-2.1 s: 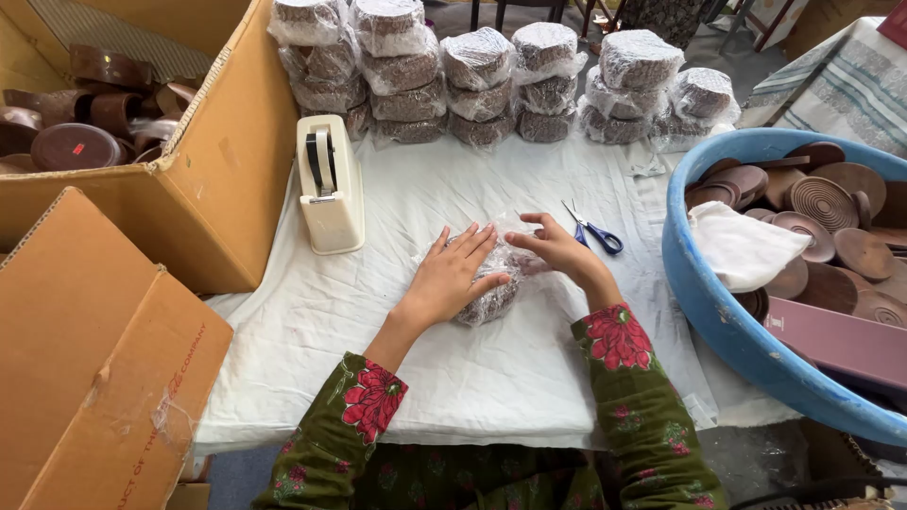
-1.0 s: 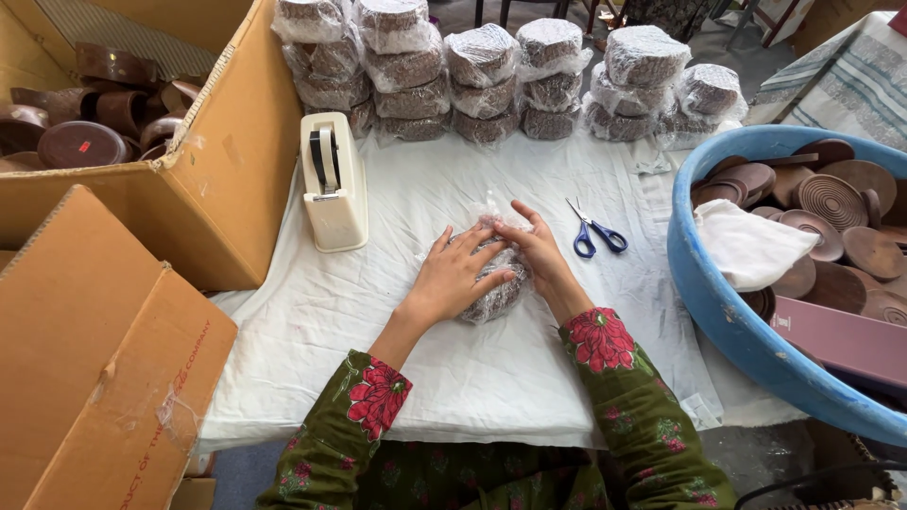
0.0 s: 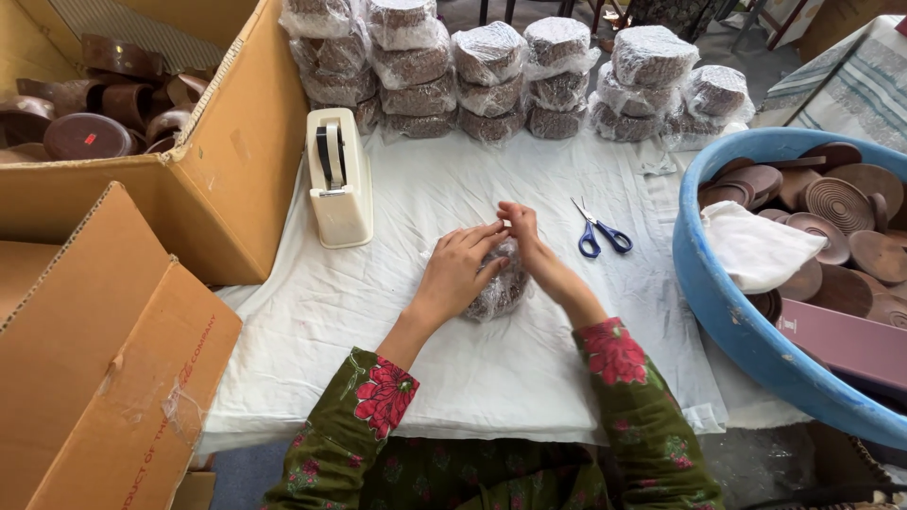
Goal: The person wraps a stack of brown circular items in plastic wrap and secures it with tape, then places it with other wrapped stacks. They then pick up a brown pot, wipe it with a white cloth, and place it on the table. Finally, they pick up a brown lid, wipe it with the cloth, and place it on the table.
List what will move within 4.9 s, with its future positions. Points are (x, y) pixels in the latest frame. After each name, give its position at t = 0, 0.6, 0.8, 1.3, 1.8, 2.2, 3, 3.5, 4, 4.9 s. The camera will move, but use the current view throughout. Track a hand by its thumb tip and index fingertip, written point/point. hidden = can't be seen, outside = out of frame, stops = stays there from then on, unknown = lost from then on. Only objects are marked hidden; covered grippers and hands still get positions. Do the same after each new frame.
left hand: (503, 261)/(504, 230) (504, 257)/(499, 237) (504, 257)/(500, 236) (503, 256)/(481, 218) (496, 255)/(486, 221) (485, 284)/(489, 214) (507, 267)/(484, 232) (493, 240)/(485, 239) (499, 240)/(495, 239) (511, 283)/(519, 275)
right hand: (516, 213)/(502, 205) (530, 261)/(533, 258) (523, 261)/(524, 256) (516, 259)/(505, 234) (504, 252)/(501, 239) (501, 255)/(499, 246) (503, 251)/(495, 234) (492, 265)/(496, 236) (492, 264)/(503, 242) (501, 272)/(482, 246)

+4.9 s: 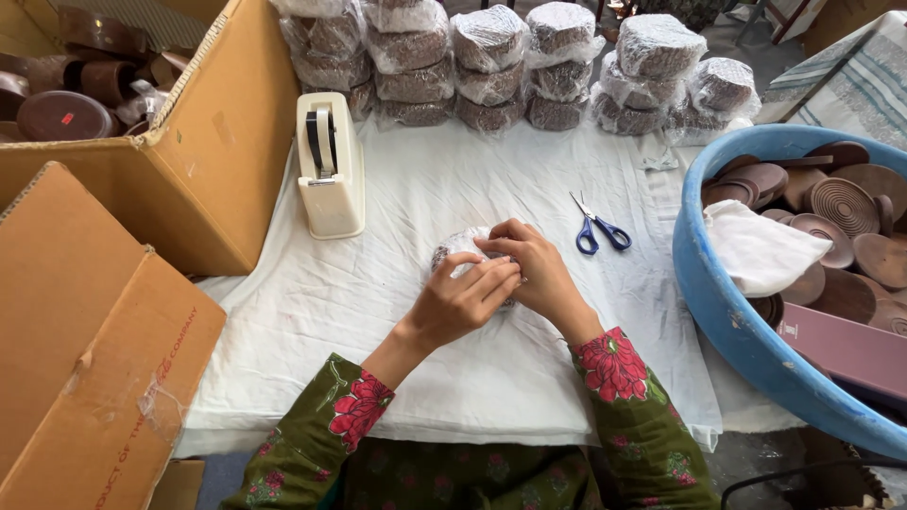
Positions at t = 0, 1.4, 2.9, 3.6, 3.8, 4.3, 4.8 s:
left hand: (506, 282)/(514, 274) (375, 248)/(361, 217) (483, 279)/(476, 248) (483, 271)/(481, 246) (486, 269)/(483, 245) (480, 253)/(475, 232) (497, 279)/(474, 229)
right hand: (495, 269)/(477, 242) (465, 273)/(473, 241) (508, 250)/(492, 216) (497, 251)/(505, 233) (495, 251)/(497, 236) (495, 236)/(493, 227) (491, 253)/(491, 205)

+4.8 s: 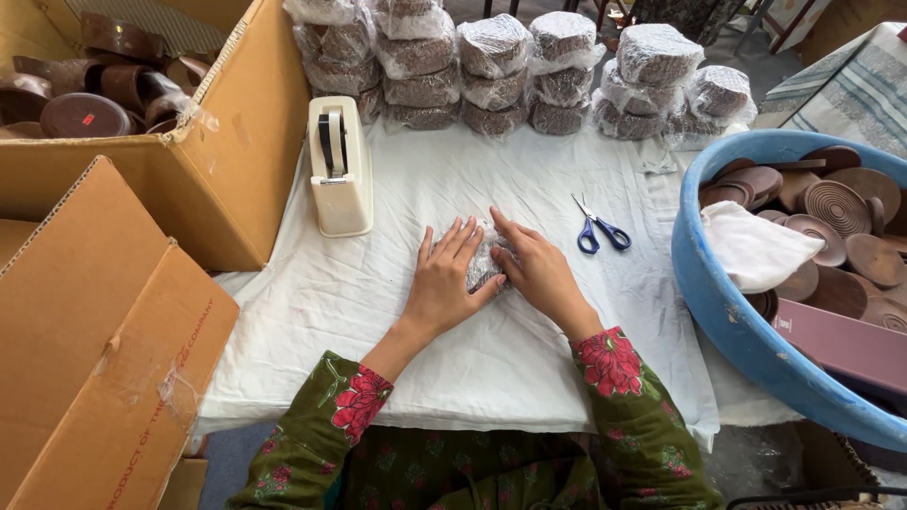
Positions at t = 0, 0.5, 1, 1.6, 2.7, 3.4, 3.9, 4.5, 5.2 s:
left hand: (499, 279)/(477, 230) (502, 281)/(485, 219) (503, 281)/(492, 229) (511, 289)/(497, 238) (501, 282)/(504, 238) (507, 290)/(506, 240) (504, 289)/(510, 249) (518, 286)/(505, 243) (515, 286)/(502, 243)
right hand: (493, 253)/(494, 207) (493, 252)/(499, 195) (497, 252)/(506, 193) (503, 258)/(519, 196) (341, 149)/(355, 137) (334, 166)/(357, 137) (331, 180)/(352, 148) (341, 208)/(359, 195) (340, 214)/(359, 198)

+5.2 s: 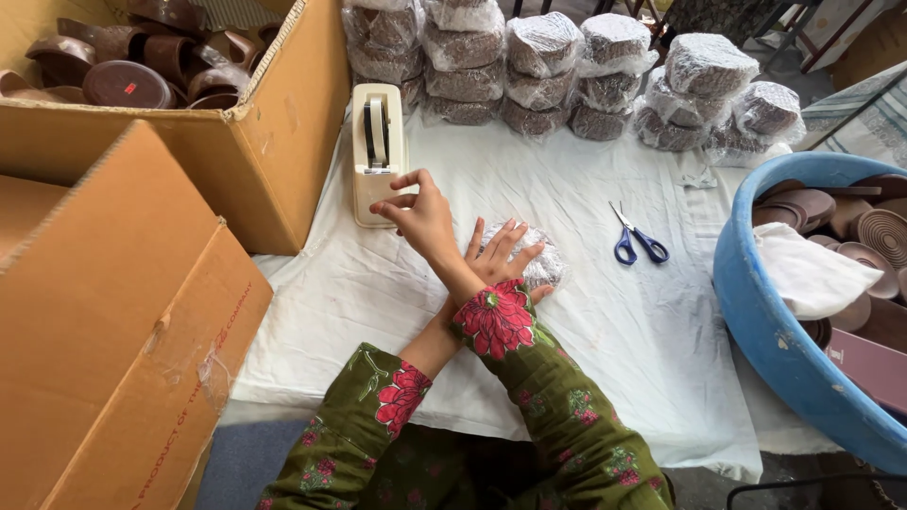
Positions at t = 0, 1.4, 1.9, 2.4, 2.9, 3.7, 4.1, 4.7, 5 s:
left hand: (548, 288)/(537, 244) (547, 289)/(513, 215) (547, 292)/(511, 213) (546, 291)/(519, 217) (546, 291)/(522, 218) (547, 288)/(526, 231) (549, 288)/(528, 232) (550, 287)/(541, 227) (548, 287)/(533, 249)
right hand: (377, 203)/(396, 188) (543, 220)/(558, 204) (524, 232)/(544, 221) (519, 238)/(535, 232) (521, 246)/(545, 243) (543, 266)/(570, 256) (539, 266)/(569, 255) (539, 246)/(548, 236) (560, 234)/(565, 207)

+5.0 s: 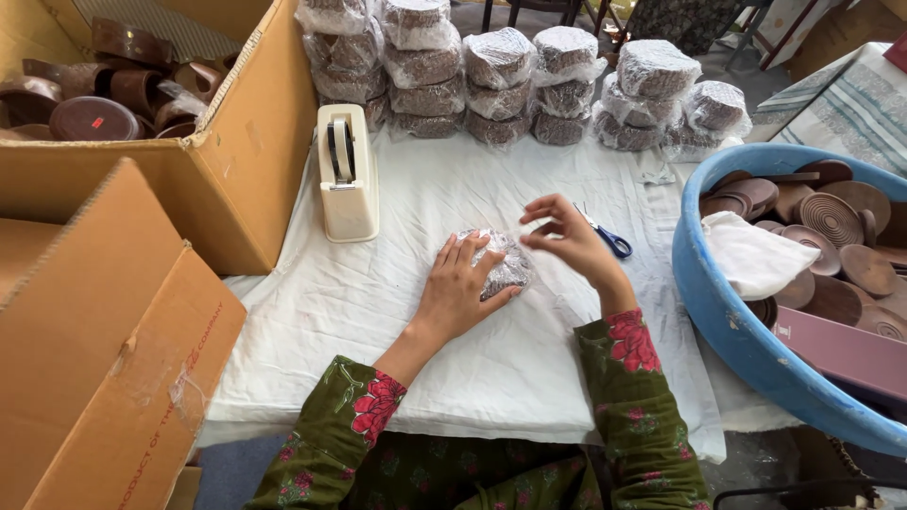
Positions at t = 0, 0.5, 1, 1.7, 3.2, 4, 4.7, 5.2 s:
bubble-wrapped stack of brown discs: (492, 265) (491, 265) (492, 268) (486, 272) (478, 259) (477, 257) (477, 248) (484, 233)
left hand: (516, 291)/(499, 255) (517, 291)/(495, 245) (516, 293)/(495, 240) (445, 232)/(444, 239) (449, 242)/(436, 224) (433, 231)/(395, 210) (453, 245)/(413, 210) (429, 226)/(403, 203)
right hand: (524, 238)/(528, 213) (514, 253)/(505, 242) (506, 276)/(503, 223) (520, 241)/(507, 231) (505, 241)/(498, 238) (510, 236)/(507, 250) (513, 234)/(503, 240) (524, 224)/(514, 233)

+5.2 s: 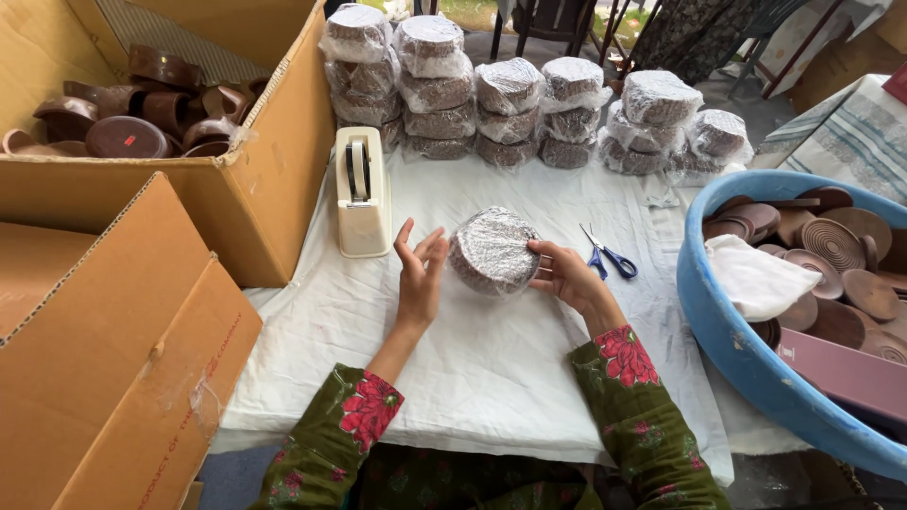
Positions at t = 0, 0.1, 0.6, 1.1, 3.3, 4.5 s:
bubble-wrapped stack of brown discs: (495, 251) (496, 243) (554, 95) (517, 57) (503, 68) (503, 68)
left hand: (442, 243)/(416, 220) (437, 244)/(407, 221) (526, 333)/(520, 282) (525, 359)/(537, 334) (532, 367)/(539, 361) outside
right hand: (534, 242)/(524, 251) (536, 236)/(527, 243) (590, 104)/(572, 120) (545, 60)/(543, 80) (438, 131)/(445, 87) (446, 241)/(445, 212)

